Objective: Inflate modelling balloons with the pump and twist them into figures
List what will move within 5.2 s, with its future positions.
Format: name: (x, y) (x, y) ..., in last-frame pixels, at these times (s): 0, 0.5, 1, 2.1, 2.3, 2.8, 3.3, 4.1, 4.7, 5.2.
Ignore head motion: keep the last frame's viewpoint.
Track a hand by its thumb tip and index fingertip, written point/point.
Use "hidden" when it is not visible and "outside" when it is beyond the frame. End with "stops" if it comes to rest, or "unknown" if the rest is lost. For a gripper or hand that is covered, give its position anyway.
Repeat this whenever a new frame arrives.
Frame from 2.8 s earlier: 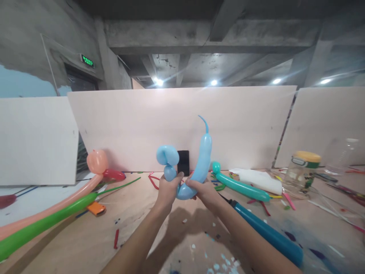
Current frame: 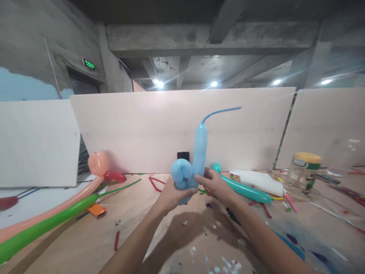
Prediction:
light blue modelling balloon: (197, 172) (198, 175) (198, 178) (186, 186) (191, 178) (190, 176) (196, 178) (201, 170) stops
left hand: (195, 189)/(192, 186) (193, 196)/(198, 196) (193, 187)/(195, 193) (185, 204)/(190, 201) (187, 196)/(190, 190) (194, 202)/(196, 188) (190, 199)/(191, 191) (192, 183)/(184, 171) (180, 173)/(179, 167) (189, 177)/(184, 173)

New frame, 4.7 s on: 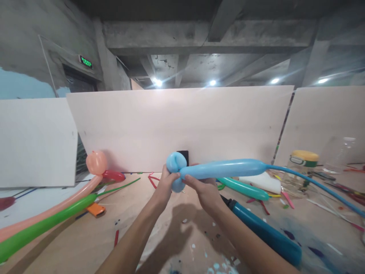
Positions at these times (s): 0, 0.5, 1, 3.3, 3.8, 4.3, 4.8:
light blue modelling balloon: (200, 171) (198, 169) (192, 171) (147, 178) stops
left hand: (178, 171)/(178, 165) (188, 176)/(183, 172) (183, 171)/(180, 172) unknown
right hand: (187, 176)/(189, 168) (192, 173)/(190, 173) (190, 173)/(186, 174) (186, 174)/(185, 166) (186, 168)/(186, 171) (185, 172)/(186, 170) (185, 173)/(186, 170)

